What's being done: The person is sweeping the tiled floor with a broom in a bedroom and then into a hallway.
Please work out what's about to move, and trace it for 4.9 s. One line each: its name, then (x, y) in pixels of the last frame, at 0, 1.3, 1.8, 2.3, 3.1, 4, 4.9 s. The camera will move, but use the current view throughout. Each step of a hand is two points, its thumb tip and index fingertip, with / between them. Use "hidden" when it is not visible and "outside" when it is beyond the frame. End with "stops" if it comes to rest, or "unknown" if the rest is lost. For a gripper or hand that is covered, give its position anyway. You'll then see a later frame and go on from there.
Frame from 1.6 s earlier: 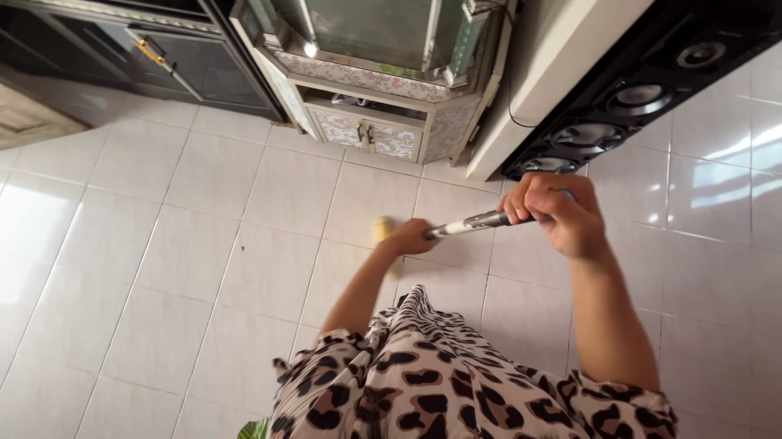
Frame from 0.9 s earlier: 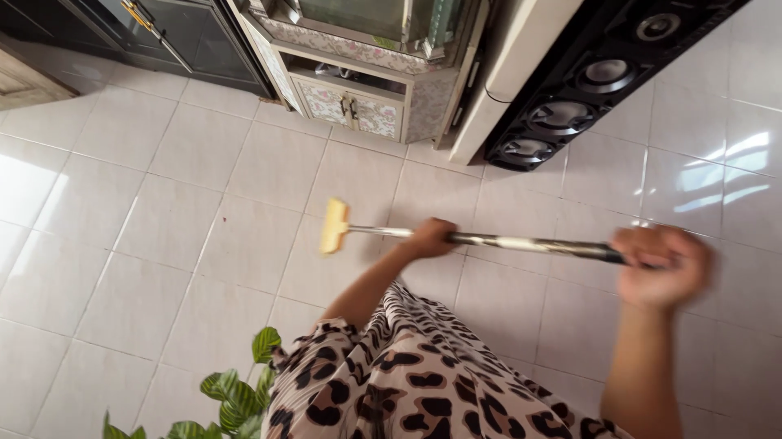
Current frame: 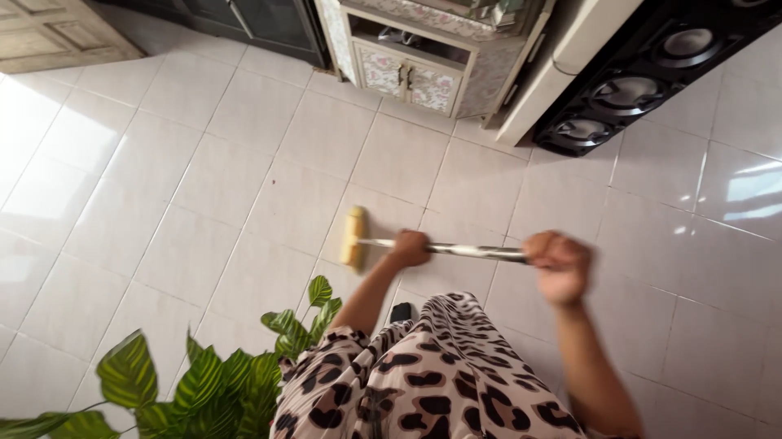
long-handled broom with yellow head: (436, 248) (589, 240) (509, 217) (667, 165) (636, 102) (588, 120) (732, 58)
left hand: (428, 252)/(426, 252) (560, 244)/(557, 243) (486, 228)/(479, 225) (637, 189)/(619, 186) (622, 131)/(603, 142) (572, 149)/(562, 155) (681, 100)/(687, 96)
right hand: (566, 248)/(561, 269) (706, 273)/(712, 287) (672, 233)/(666, 253) outside (727, 86)/(748, 93) (701, 87)/(712, 91) outside

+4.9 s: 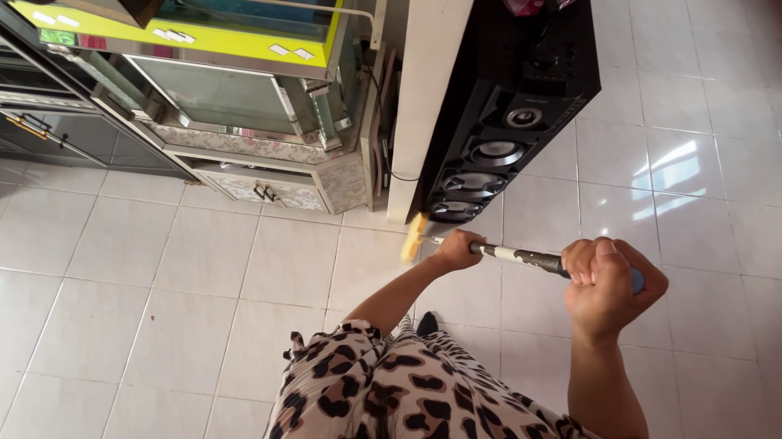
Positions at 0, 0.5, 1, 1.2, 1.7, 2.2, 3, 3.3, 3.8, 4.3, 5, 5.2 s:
long-handled broom with yellow head: (481, 248) (478, 197) (454, 189) (458, 185) (468, 197) (407, 254) (496, 304) (437, 283) (333, 295) (479, 346) (446, 330) (377, 338)
left hand: (480, 249)/(485, 244) (478, 194)/(476, 195) (456, 180)/(447, 179) (458, 179)/(452, 179) (467, 206)/(466, 202) (411, 261)/(410, 263) (495, 310)/(488, 306) (450, 282)/(449, 281) (338, 300)/(335, 298) (477, 352)/(468, 347) (451, 330)/(444, 330) (375, 339)/(370, 338)
right hand: (605, 249)/(601, 284) (554, 230)/(552, 250) (474, 212)/(477, 220) (482, 203)/(484, 212) (546, 153)/(545, 172) (511, 212)/(524, 233) (682, 372)/(694, 380) (432, 318)/(443, 322) (439, 300)/(444, 315) outside (507, 402)/(518, 409) (483, 366)/(485, 378)

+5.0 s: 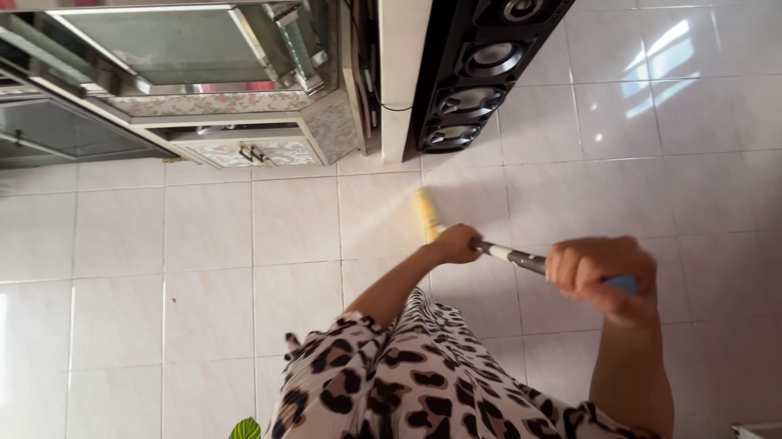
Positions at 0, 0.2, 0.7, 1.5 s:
long-handled broom with yellow head: (483, 246) (412, 269) (423, 301) (452, 403)
left hand: (479, 250)/(471, 251) (404, 273)/(398, 273) (421, 296)/(413, 292) (478, 365)/(482, 351)
right hand: (578, 292)/(587, 297) (533, 269)/(535, 281) (590, 315)/(589, 335) outside

